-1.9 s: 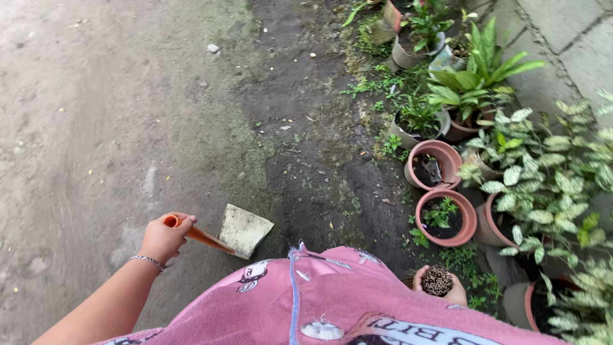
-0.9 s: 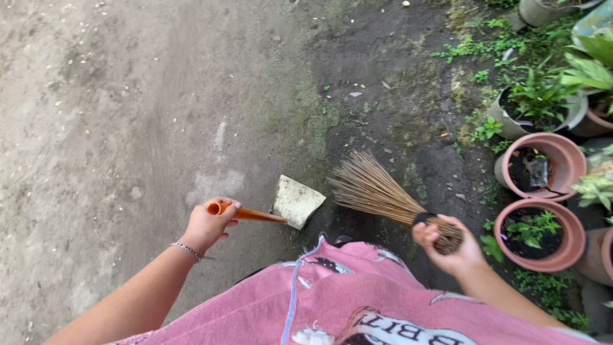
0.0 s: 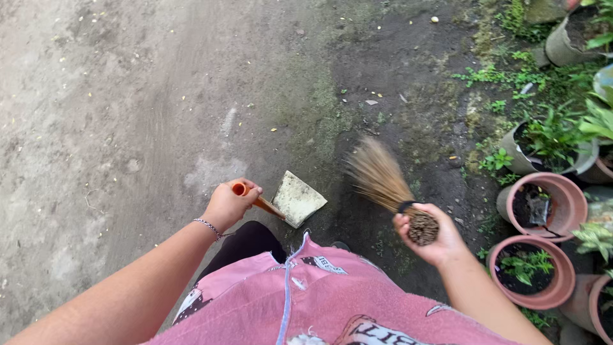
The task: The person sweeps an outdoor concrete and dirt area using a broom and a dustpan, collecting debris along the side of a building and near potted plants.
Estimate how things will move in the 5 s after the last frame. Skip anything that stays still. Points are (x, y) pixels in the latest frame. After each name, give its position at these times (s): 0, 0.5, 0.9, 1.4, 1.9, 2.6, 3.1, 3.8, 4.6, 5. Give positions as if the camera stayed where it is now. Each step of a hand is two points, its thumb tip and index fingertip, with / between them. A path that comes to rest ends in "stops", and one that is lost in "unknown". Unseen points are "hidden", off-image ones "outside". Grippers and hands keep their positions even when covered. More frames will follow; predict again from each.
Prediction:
dustpan with long orange handle: (293, 200) (233, 168) (212, 114) (297, 62) (339, 73) (339, 61) (326, 51) (316, 50) (328, 41) (349, 14)
stick broom: (393, 192) (311, 143) (346, 148) (463, 179) (435, 124) (400, 87) (452, 46) (419, 45) (453, 28) (497, 36)
left hand: (260, 190)/(257, 194) (198, 151)/(198, 161) (173, 53)/(176, 73) (246, 22)/(247, 35) (275, 42)/(274, 52) (296, 48)/(290, 58) (286, 51)/(281, 59) (280, 63)/(277, 70) (295, 19)/(292, 28) outside
right hand: (419, 205)/(405, 208) (316, 138)/(311, 146) (368, 164)/(352, 164) (502, 182)/(487, 178) (438, 125)/(431, 131) (401, 83)/(399, 92) (456, 45)/(450, 57) (448, 46)/(436, 62) (473, 23)/(456, 31) (532, 37)/(514, 38)

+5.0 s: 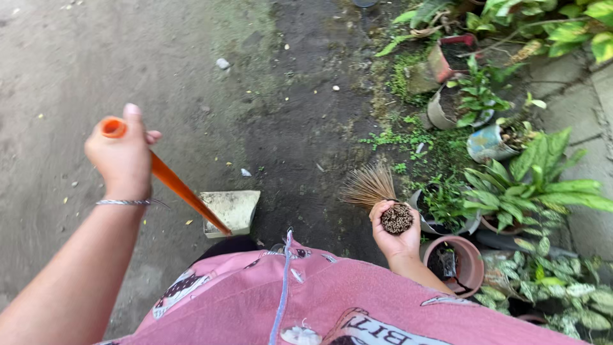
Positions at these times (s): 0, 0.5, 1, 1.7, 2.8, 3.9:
dustpan with long orange handle: (226, 212) (256, 124) (245, 68) (236, 41) outside outside
stick broom: (381, 198) (384, 190) (353, 90) (332, 62) outside outside
left hand: (133, 107)/(138, 128) (179, 45)/(179, 64) (213, 42)/(212, 53) (218, 39)/(214, 48) outside outside
right hand: (410, 204)/(395, 202) (417, 201)/(401, 197) (376, 87)/(366, 92) (330, 50)/(329, 54) outside/(315, 4) outside

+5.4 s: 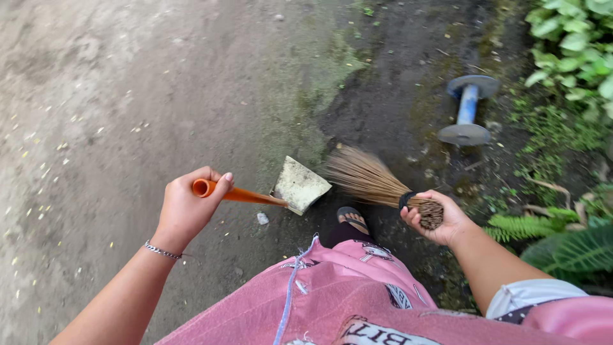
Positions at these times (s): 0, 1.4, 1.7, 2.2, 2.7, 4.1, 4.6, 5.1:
dustpan with long orange handle: (296, 188) (202, 137) (202, 129) (229, 89) (281, 13) outside outside outside
stick broom: (383, 188) (369, 143) (289, 115) (374, 73) (415, 12) outside outside outside
left hand: (230, 177)/(224, 188) (163, 128)/(156, 138) (168, 114)/(161, 125) (187, 77)/(179, 87) outside outside outside outside
right hand: (422, 194)/(409, 203) (363, 128)/(362, 135) (316, 112)/(308, 125) (373, 59)/(372, 63) (442, 16)/(430, 29) outside outside outside

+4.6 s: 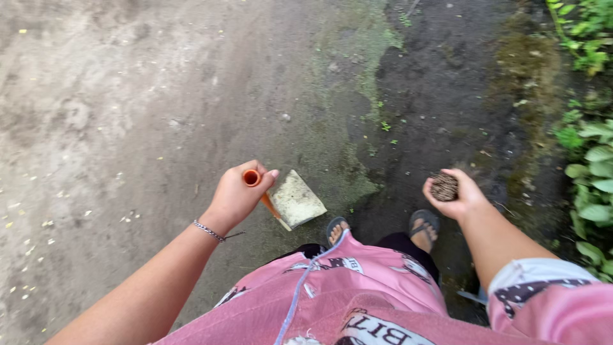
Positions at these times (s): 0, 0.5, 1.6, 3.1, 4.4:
dustpan with long orange handle: (292, 201) (353, 161) (432, 58) (354, 129) (352, 119)
stick broom: (443, 186) (558, 159) (491, 73) (432, 88) (483, 61)
left hand: (276, 175)/(265, 179) (299, 106)/(302, 103) (421, 59)/(421, 60) (327, 143)/(328, 141) (381, 26)/(372, 52)
right hand: (443, 169)/(438, 175) outside/(585, 185) (488, 58)/(477, 70) (437, 75)/(432, 89) (508, 42)/(496, 37)

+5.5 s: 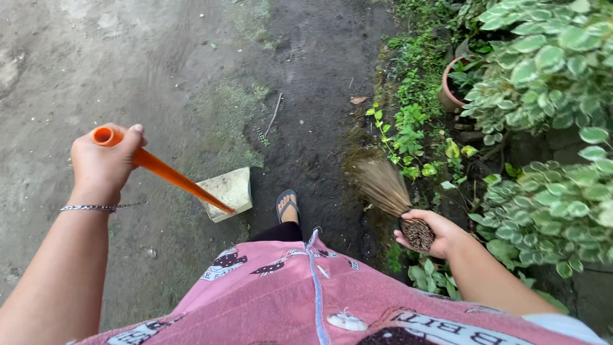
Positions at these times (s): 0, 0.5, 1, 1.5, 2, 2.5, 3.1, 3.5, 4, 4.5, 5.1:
dustpan with long orange handle: (222, 194) (204, 120) (203, 120) (195, 118) (186, 116) (212, 60) outside outside outside outside outside
stick broom: (393, 199) (336, 148) (316, 129) (304, 107) (235, 91) (356, 35) (354, 12) (359, 6) outside outside outside
left hand: (142, 126)/(142, 140) (179, 100)/(169, 111) (175, 95)/(178, 98) (173, 108)/(178, 110) (161, 102)/(166, 103) (169, 6)/(174, 0) outside outside outside outside outside
right hand: (406, 215)/(406, 220) (355, 153)/(349, 163) (301, 127)/(302, 135) (305, 123)/(314, 117) (274, 93)/(267, 106) (367, 32)/(360, 46) (386, 8)/(374, 22) (354, 0)/(354, 6) outside outside outside

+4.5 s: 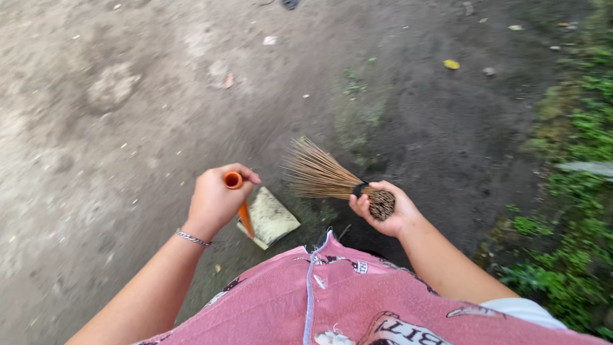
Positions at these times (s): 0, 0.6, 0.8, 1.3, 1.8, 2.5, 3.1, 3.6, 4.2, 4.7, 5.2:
dustpan with long orange handle: (265, 218) (409, 83) (469, 26) outside outside outside outside outside outside outside outside
stick broom: (340, 182) (556, 147) outside outside outside outside outside outside outside outside outside
left hand: (249, 183)/(254, 180) (385, 26)/(392, 27) outside outside outside outside outside outside outside outside outside
right hand: (374, 183)/(356, 193) (608, 153)/(569, 151) outside outside outside outside outside outside outside outside outside

